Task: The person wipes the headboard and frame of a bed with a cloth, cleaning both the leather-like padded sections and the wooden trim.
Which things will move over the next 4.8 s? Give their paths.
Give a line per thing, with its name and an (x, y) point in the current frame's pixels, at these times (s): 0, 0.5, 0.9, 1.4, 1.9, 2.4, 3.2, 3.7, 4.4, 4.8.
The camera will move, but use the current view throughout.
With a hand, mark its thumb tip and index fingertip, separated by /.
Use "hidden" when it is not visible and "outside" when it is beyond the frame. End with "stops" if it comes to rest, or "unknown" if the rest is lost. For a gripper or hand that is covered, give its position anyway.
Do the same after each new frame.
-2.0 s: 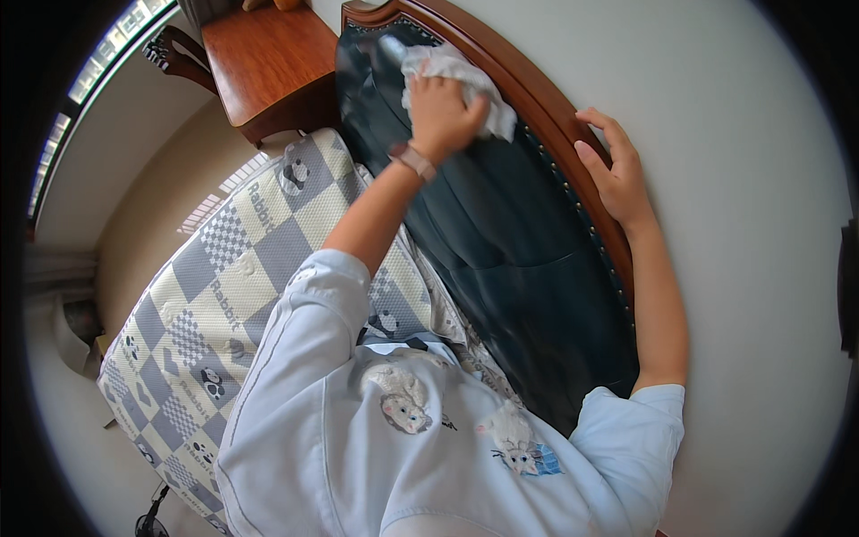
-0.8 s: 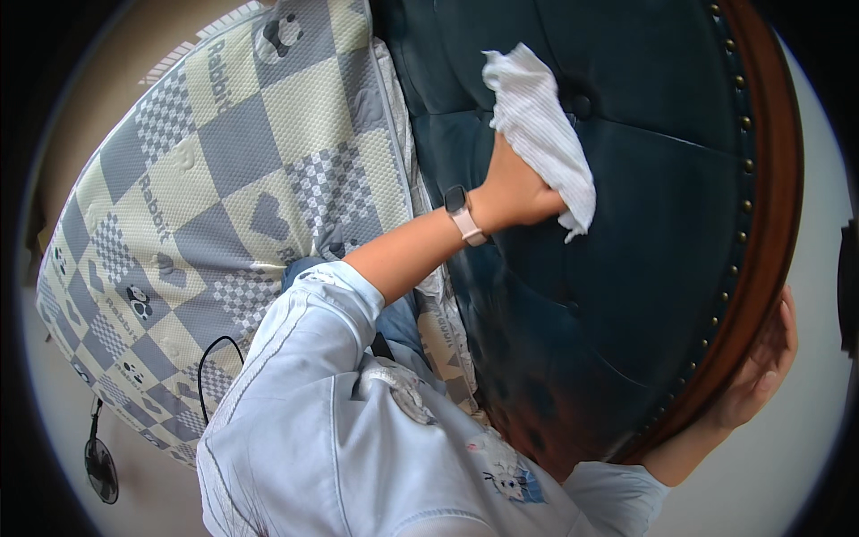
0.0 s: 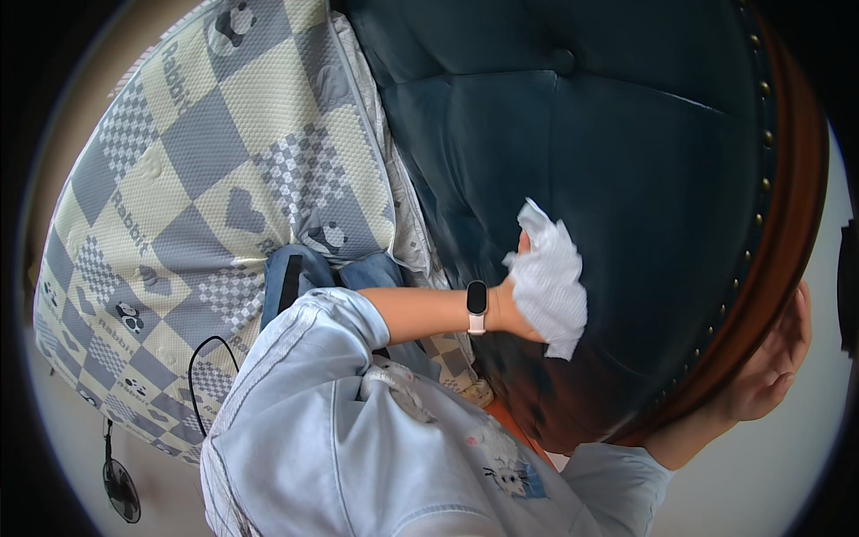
white cleaning cloth: (550, 282) (453, 87) (375, 58) (388, 90) (616, 21) hidden hidden hidden hidden hidden
left hand: (563, 327)/(578, 287) (481, 119)/(476, 81) (403, 71)/(403, 69) (398, 87)/(415, 94) (624, 117)/(630, 53) unknown
right hand: (791, 378)/(802, 292) (789, 391)/(801, 309) (786, 401)/(804, 315) (779, 376)/(779, 311) (771, 349)/(789, 283) (755, 370)/(779, 298) (778, 330)/(801, 299) unknown

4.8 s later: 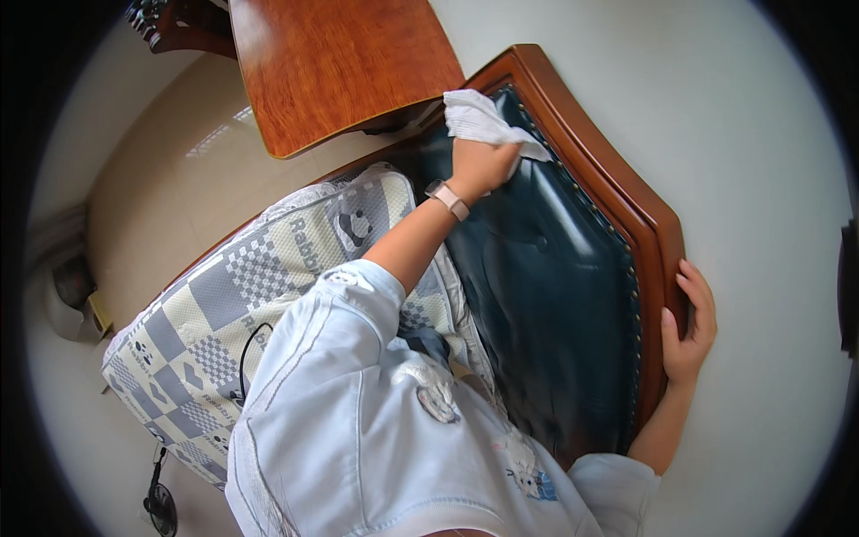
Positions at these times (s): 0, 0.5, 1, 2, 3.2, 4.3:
white cleaning cloth: (481, 122) (434, 142) (454, 123) (481, 77) (460, 184) (514, 256)
left hand: (513, 143)/(507, 129) (438, 138)/(437, 137) (461, 133)/(466, 133) (500, 78)/(500, 75) (492, 230)/(482, 200) (535, 280)/(534, 260)
right hand: (673, 311)/(681, 278) (688, 326)/(708, 286) (684, 331)/(709, 287) (681, 333)/(708, 287) (665, 322)/(700, 267) (650, 267)/(654, 223)

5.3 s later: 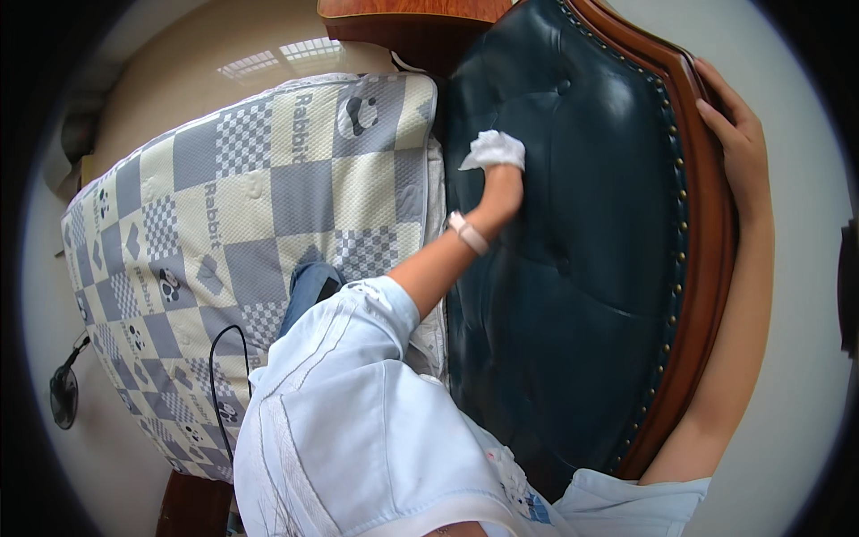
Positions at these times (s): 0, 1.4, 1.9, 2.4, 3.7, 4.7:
white cleaning cloth: (495, 150) (457, 144) (443, 211) (479, 168) (591, 450) outside
left hand: (514, 154)/(511, 139) (461, 140)/(480, 152) (463, 208)/(482, 214) (503, 182)/(527, 189) (592, 443)/(636, 419) outside
right hand: (707, 100)/(694, 64) (737, 134)/(726, 95) unknown

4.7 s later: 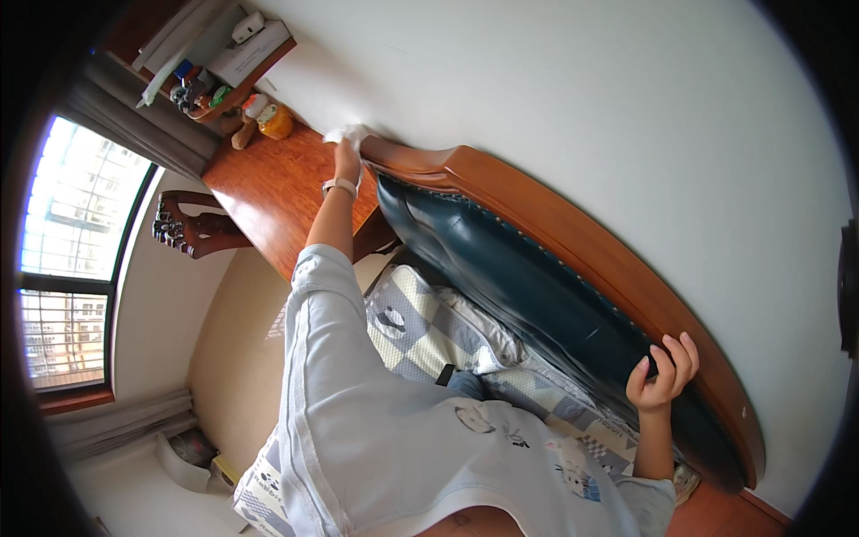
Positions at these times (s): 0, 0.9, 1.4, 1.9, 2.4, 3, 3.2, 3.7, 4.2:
white cleaning cloth: (348, 136) (414, 162) (392, 172) (483, 161) (612, 263) (615, 278) (664, 314) (727, 377) (647, 277)
left hand: (345, 134)/(358, 130) (434, 183)/(424, 152) (417, 155)/(414, 155) (517, 182)/(470, 148) (642, 327)/(634, 282) (603, 296)/(635, 268) (644, 335)/(675, 314) (722, 425)/(736, 413) (631, 291)/(649, 283)
right hand: (649, 360)/(656, 348) (655, 357)/(661, 347) (652, 350)/(657, 338) (669, 364)/(673, 352) (667, 386)/(678, 367) (732, 491)/(738, 486) (734, 477)/(741, 471) stops

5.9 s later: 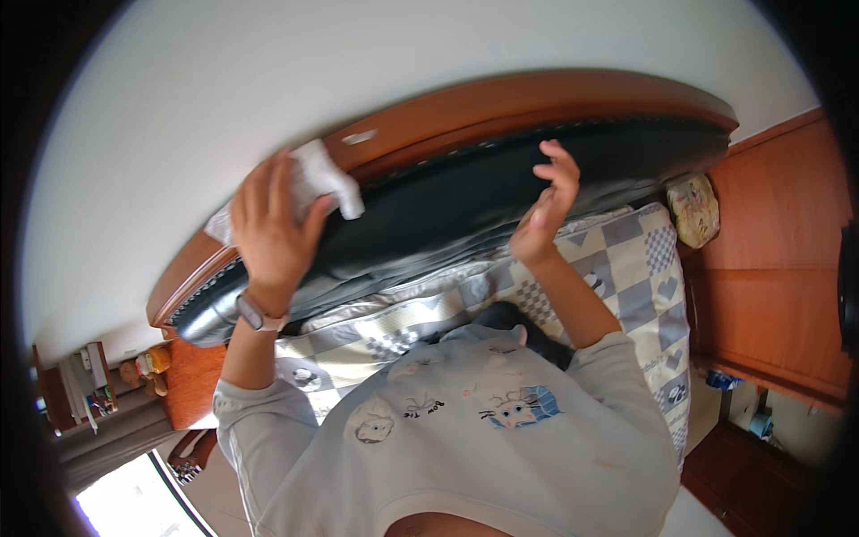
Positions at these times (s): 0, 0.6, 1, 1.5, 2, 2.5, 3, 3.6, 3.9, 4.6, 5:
white cleaning cloth: (310, 179) (529, 99) (599, 88) (350, 162) (528, 92) (666, 94) (610, 91) (656, 94) (656, 90) (711, 112) (716, 105)
left hand: (329, 197)/(289, 158) (542, 125)/(519, 85) (598, 112)/(579, 82) (344, 172)/(334, 131) (531, 118)/(530, 72) (666, 106)/(659, 85) (608, 106)/(610, 73) (656, 108)/(652, 84) (656, 100)/(656, 82) (710, 117)/(713, 110) (720, 121)/(725, 112)
right hand: (543, 207)/(540, 168) (659, 152)/(653, 130) (656, 144)/(657, 131) (661, 139)/(663, 131) (652, 156)/(651, 134) (689, 151)/(689, 138) (669, 158)/(674, 137) (670, 163)/(676, 143) (716, 150)/(724, 147) (697, 141)/(701, 142) (696, 156)/(697, 144)

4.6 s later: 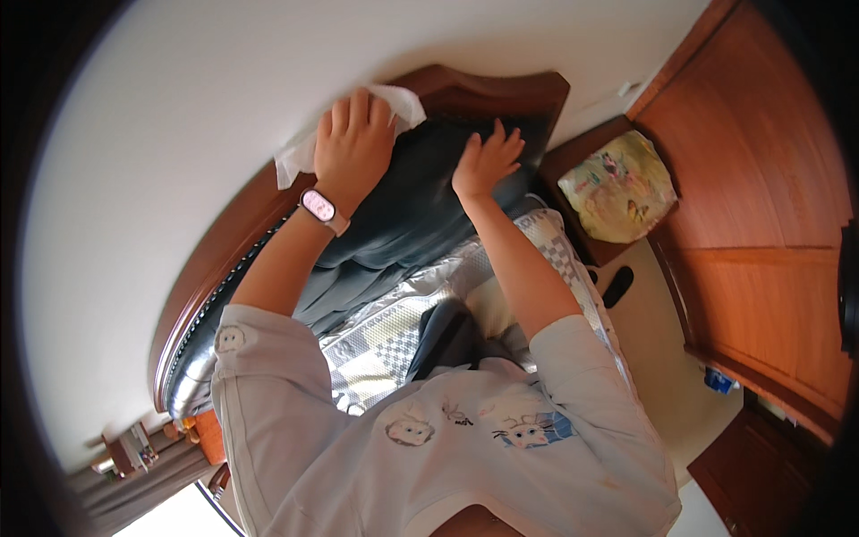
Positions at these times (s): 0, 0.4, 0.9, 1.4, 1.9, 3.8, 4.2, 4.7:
white cleaning cloth: (381, 113) (401, 82) (404, 102) (394, 104) (487, 89) (540, 313) (609, 429) (628, 392)
left hand: (392, 119)/(380, 106) (439, 95)/(444, 68) (435, 114)/(439, 85) (441, 113)/(447, 79) (539, 121)/(536, 114) (555, 302)/(517, 300) (615, 413)/(587, 431) (627, 405)/(618, 406)
right hand: (470, 135)/(500, 122) (488, 155)/(503, 125) (546, 113)/(555, 88) (528, 119)/(531, 87) (535, 106)/(531, 80) (509, 92)/(489, 79) (490, 88)/(469, 71) (478, 77)/(458, 60)

